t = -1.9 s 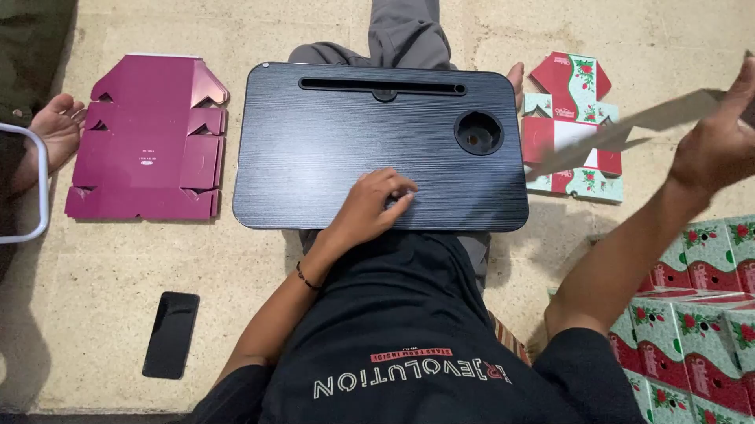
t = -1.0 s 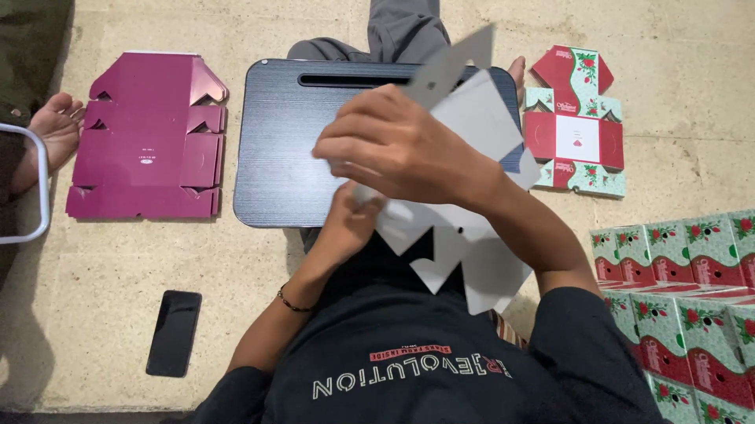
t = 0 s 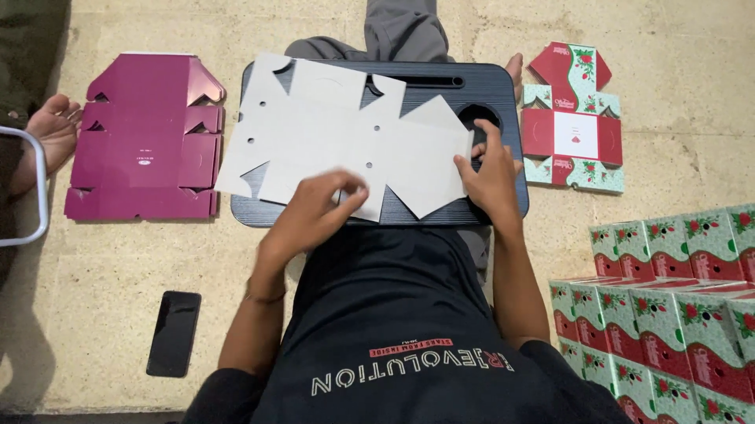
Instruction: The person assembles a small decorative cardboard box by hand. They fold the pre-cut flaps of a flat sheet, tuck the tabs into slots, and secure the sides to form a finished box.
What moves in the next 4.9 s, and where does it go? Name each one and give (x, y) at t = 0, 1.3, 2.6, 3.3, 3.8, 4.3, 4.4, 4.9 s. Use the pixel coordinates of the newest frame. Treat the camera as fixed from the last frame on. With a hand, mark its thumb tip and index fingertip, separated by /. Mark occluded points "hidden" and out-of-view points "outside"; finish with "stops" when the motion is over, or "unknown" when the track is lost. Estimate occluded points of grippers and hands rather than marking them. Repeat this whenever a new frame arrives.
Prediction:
red and green floral cardboard box blank: (342, 139) (310, 135) (312, 132) (309, 131) stops
left hand: (367, 197)/(368, 192) (406, 173)/(395, 156) (397, 179)/(402, 155) stops
right hand: (460, 161)/(479, 126) (411, 209)/(414, 200) (422, 167)/(446, 166) (427, 166)/(450, 160) (407, 200)/(429, 176) (413, 192)/(437, 177) (403, 209)/(428, 187) (429, 158)/(450, 164)

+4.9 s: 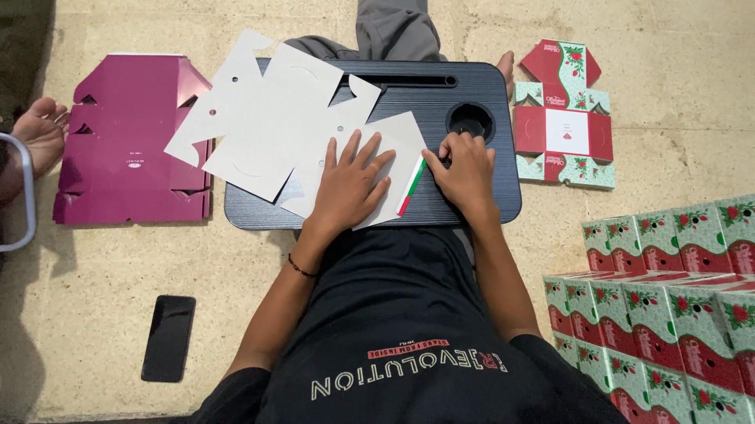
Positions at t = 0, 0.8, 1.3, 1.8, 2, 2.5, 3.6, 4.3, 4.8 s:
red and green floral cardboard box blank: (297, 132) (301, 128) (329, 128) (374, 151) (353, 141) stops
left hand: (389, 178)/(393, 154) (411, 201)/(400, 209) (402, 185)/(400, 185) (359, 145)/(363, 155) (343, 146)/(342, 161) (361, 167)/(360, 148) (384, 178)/(374, 145) stops
right hand: (422, 155)/(443, 160) (413, 171)/(430, 171) (433, 169)/(432, 165) (444, 156)/(458, 130) (420, 183)/(424, 158) (418, 163)/(427, 152) (396, 190)/(416, 142) (413, 168)/(428, 132) (380, 207)/(396, 152)

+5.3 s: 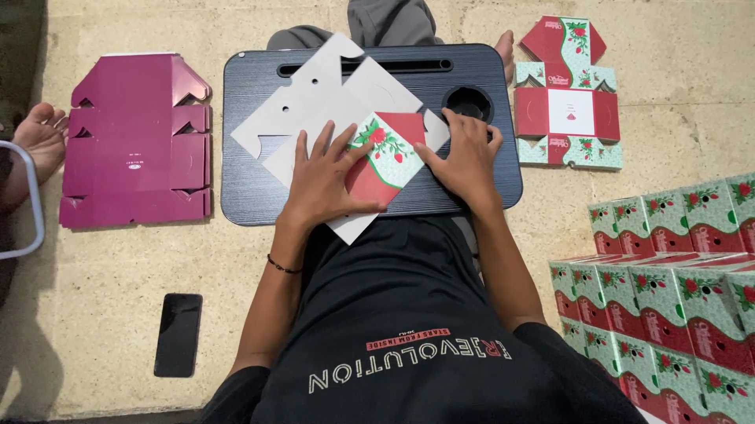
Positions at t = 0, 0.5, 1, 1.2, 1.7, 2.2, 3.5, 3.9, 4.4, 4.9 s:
red and green floral cardboard box blank: (344, 135) (349, 144) (365, 137) (373, 122) (385, 143) (360, 157) (369, 136) (368, 138) (351, 127) (352, 127)
left hand: (387, 208)/(372, 145) (387, 234)/(382, 169) (391, 218)/(392, 164) (388, 194)/(406, 151) (377, 189)/(392, 191) (303, 185)/(316, 156) (379, 167)/(371, 138) (381, 165)/(381, 135) (350, 145)/(359, 135) (362, 159)/(364, 147)
right hand: (416, 146)/(443, 113) (425, 140)/(436, 142) (447, 140)/(451, 152) (440, 139)/(449, 153) (484, 109)/(484, 105) (454, 163)/(449, 135) (380, 209)/(379, 198) (408, 182)/(408, 162) (392, 178)/(392, 151) (394, 176)/(395, 166)

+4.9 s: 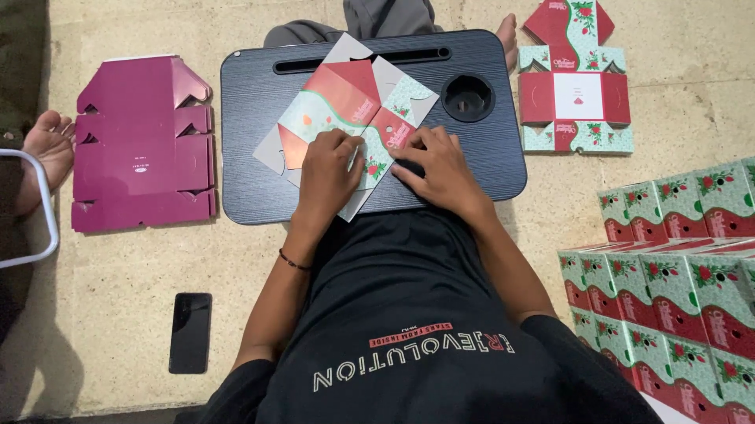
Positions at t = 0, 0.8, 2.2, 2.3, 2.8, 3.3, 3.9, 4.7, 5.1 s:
red and green floral cardboard box blank: (348, 122) (349, 126) (349, 126) (350, 126) (348, 127) (350, 124) (352, 130) (385, 112) (336, 125)
left hand: (359, 155)/(361, 143) (355, 160)/(369, 146) (358, 153)/(357, 136) (356, 152)/(357, 139) (354, 149)/(357, 138) (355, 147)/(352, 132) (289, 81)/(294, 88) (268, 129)/(254, 96) (278, 122)/(284, 105)
right hand: (392, 171)/(393, 160) (376, 179)/(398, 167) (396, 153)/(420, 149) (405, 137)/(431, 139) (396, 145)/(422, 146) (392, 157)/(415, 152) (380, 181)/(404, 118) (471, 109)/(475, 94) (343, 196)/(328, 174)

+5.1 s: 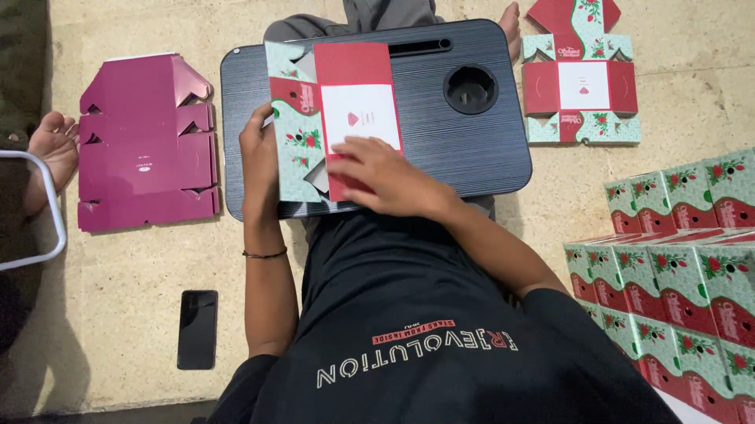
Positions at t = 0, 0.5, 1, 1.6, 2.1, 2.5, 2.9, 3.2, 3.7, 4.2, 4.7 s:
red and green floral cardboard box blank: (336, 120) (353, 114) (354, 116) (366, 126) stops
left hand: (278, 119)/(283, 102) (294, 111)/(293, 84) (328, 115)/(302, 86) (357, 133)/(328, 68) (364, 161)/(332, 99) stops
right hand: (344, 192)/(329, 171) (410, 147)/(408, 124) (388, 178)/(392, 164) (408, 166)/(416, 159) (416, 150)/(438, 141) (424, 132)/(443, 128) (401, 182)/(424, 150) (423, 137)/(443, 128) (427, 132)/(448, 126) (421, 137)/(443, 131) (427, 130)/(451, 124)

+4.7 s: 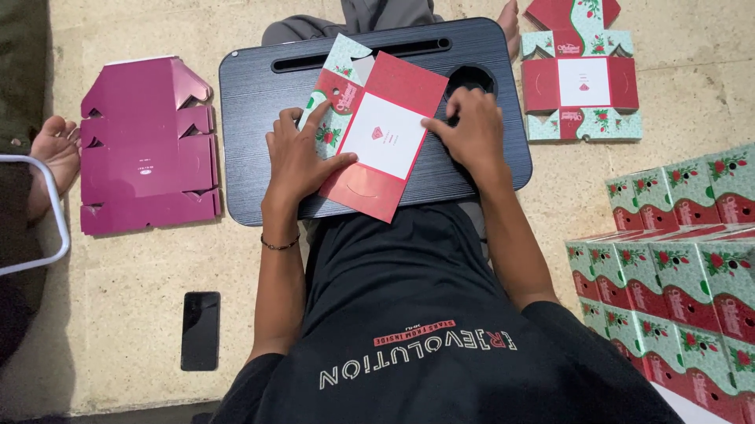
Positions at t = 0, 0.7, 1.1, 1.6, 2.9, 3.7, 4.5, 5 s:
red and green floral cardboard box blank: (368, 127) (353, 127) (346, 125) (351, 120) (370, 102) (384, 96) (390, 94) (393, 97)
left hand: (360, 159)/(326, 101) (276, 128)/(288, 132) (276, 125)/(291, 112) (295, 139)/(295, 138) (361, 207)/(363, 224) (386, 191)/(376, 188) (371, 174)/(375, 161) (370, 173)/(375, 162)
right hand: (425, 128)/(448, 123) (402, 155)/(405, 132) (381, 206)/(382, 132) (422, 144)/(412, 142) (420, 153)/(422, 140) (385, 173)/(382, 149) (374, 190)/(390, 128) (378, 186)/(391, 122)

